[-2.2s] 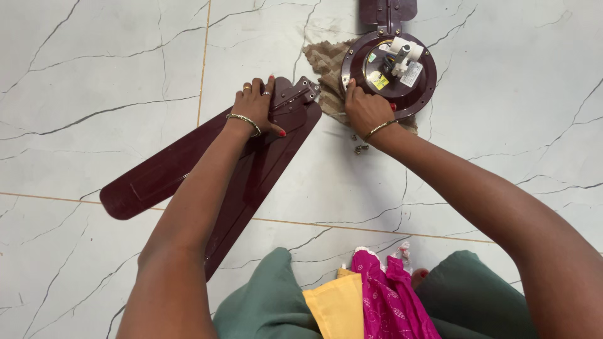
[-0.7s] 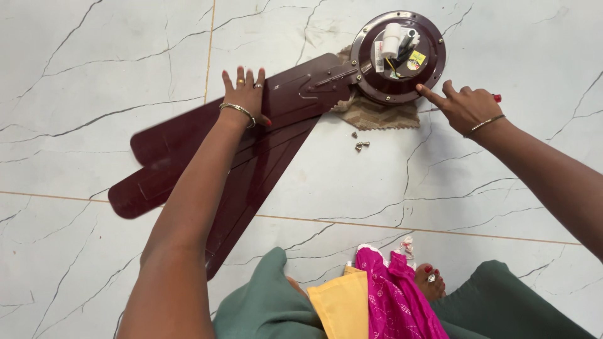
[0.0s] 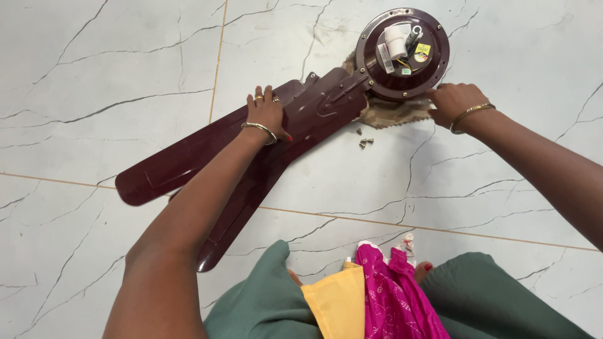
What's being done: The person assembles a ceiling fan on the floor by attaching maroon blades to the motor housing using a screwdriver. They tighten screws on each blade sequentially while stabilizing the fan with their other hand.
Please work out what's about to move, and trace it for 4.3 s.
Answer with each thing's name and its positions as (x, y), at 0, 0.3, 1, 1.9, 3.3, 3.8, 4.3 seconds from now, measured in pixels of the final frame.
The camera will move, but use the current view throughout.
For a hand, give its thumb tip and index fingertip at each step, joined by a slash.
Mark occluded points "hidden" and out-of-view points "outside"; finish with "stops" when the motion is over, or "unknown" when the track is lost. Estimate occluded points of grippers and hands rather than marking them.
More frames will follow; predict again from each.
maroon fan motor housing: (402, 54) (402, 54) (400, 51) (383, 74) stops
maroon fan blade: (273, 143) (277, 144) (286, 148) (276, 157) stops
clear screwdriver with red cap: (433, 91) (410, 89) (431, 27) (402, 43) (380, 106) (377, 104) (372, 105)
left hand: (290, 142)/(274, 98) (299, 144)/(277, 105) (311, 119)/(293, 134) (289, 126)/(273, 132) (326, 164)/(306, 104) (321, 167)/(305, 106) (320, 168)/(305, 106)
right hand: (434, 113)/(429, 99) (415, 97)/(412, 92) (417, 46)/(428, 26) (391, 56)/(399, 57) (384, 111)/(385, 112) (380, 107)/(381, 107) (365, 112)/(379, 110)

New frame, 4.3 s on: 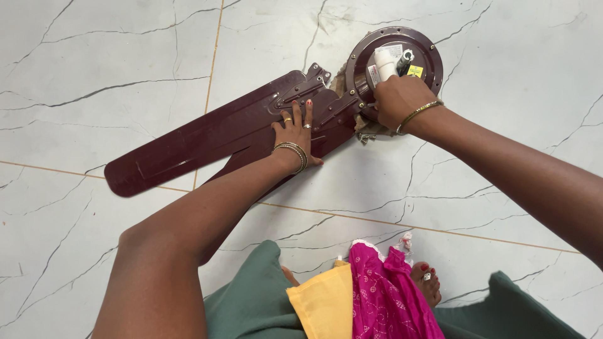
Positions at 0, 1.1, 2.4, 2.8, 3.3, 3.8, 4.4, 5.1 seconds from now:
clear screwdriver with red cap: (379, 104) hidden (363, 106) (368, 103) (368, 103) (365, 104) (369, 101) (370, 99)
right hand: (371, 111)/(387, 109) (370, 116)/(378, 116) (373, 119)/(387, 114) (377, 93)/(375, 95) (370, 107)/(385, 103) (374, 107)/(390, 102) (373, 101)/(390, 99) (360, 104)/(360, 97)

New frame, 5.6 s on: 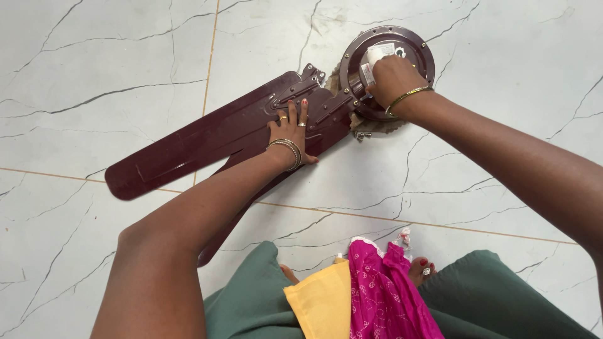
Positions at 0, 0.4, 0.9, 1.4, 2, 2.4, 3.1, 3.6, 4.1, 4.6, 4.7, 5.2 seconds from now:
clear screwdriver with red cap: (366, 97) (361, 100) (362, 100) (356, 101) (350, 102) (347, 108) (345, 105) (346, 105) (346, 105) (348, 105) (353, 119) (363, 149)
small metal screw: (355, 103) (355, 103) (355, 103) (355, 103) hidden hidden hidden hidden hidden hidden hidden (361, 138)
right hand: (369, 90)/(384, 83) (369, 96)/(374, 93) (370, 100)/(383, 102) (369, 93)/(367, 85) (363, 102)/(365, 98) (360, 107)/(357, 98) (356, 106)/(355, 97) (361, 109)/(350, 102) (353, 112)/(351, 95) (353, 113)/(356, 108) (356, 130)/(358, 122) (365, 158)/(364, 145)

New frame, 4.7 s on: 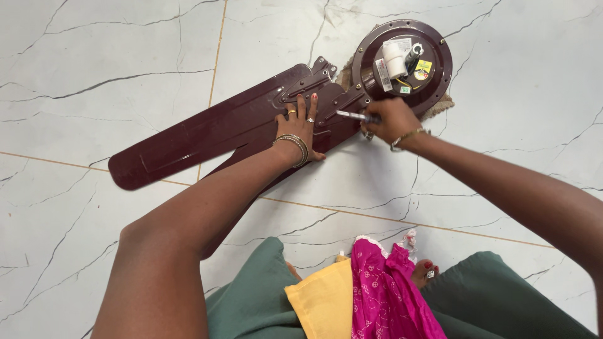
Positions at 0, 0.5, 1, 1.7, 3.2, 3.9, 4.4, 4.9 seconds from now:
clear screwdriver with red cap: (363, 117) (371, 147) (390, 89) (378, 85) (371, 82) stops
small metal screw: hidden (369, 136) (372, 150) stops
right hand: (365, 128)/(368, 120) (372, 156)/(372, 143) (393, 93)/(392, 92) (382, 87)/(396, 90) (371, 78)/(389, 72) (378, 78)/(390, 83) (386, 79)/(392, 77) (376, 88)/(393, 87)

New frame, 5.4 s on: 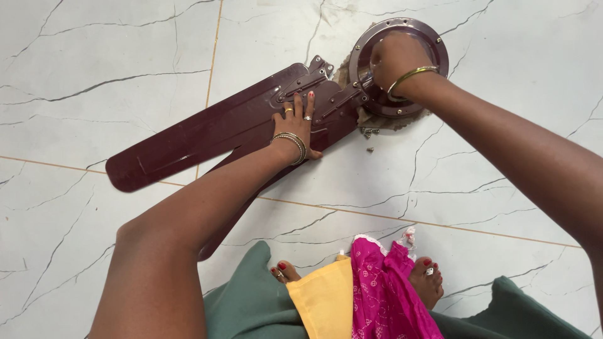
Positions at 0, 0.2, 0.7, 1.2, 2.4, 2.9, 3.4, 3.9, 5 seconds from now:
clear screwdriver with red cap: (371, 75) (377, 75) (373, 75) hidden (361, 78) (363, 77) (370, 71) (369, 196) (369, 196)
right hand: (380, 64)/(377, 66) (374, 62)/(377, 55) (377, 62)/(393, 62) (372, 77)/(377, 76) (366, 72)/(370, 63) (372, 66)/(364, 69) (374, 63)/(376, 63) (370, 105)/(377, 104) (356, 85)/(356, 80)

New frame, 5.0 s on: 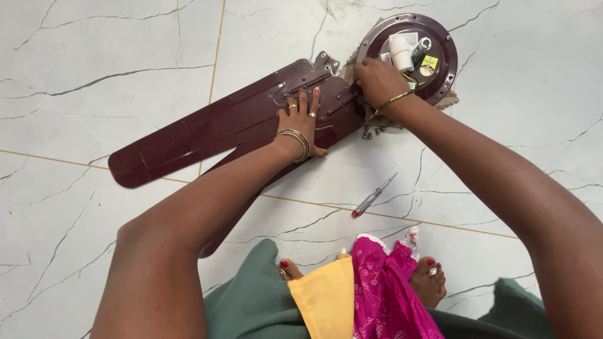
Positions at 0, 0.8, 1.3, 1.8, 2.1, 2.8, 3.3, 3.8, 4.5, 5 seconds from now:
clear screwdriver with red cap: (373, 196) (373, 196) (373, 196) (373, 196) (373, 196) (373, 196) (373, 196) (373, 196) (354, 181) (361, 90)
small metal screw: (358, 81) (358, 79) (356, 81) (354, 80) (355, 79) (357, 81) (360, 132) stops
right hand: (360, 82)/(360, 77) (360, 81)/(358, 72) (358, 85)/(356, 76) (366, 91)/(355, 76) (364, 88)/(358, 79) (366, 97)/(360, 86) (363, 140)/(363, 137) (369, 178)/(362, 170) (365, 180)/(360, 172) (363, 101)/(360, 83)

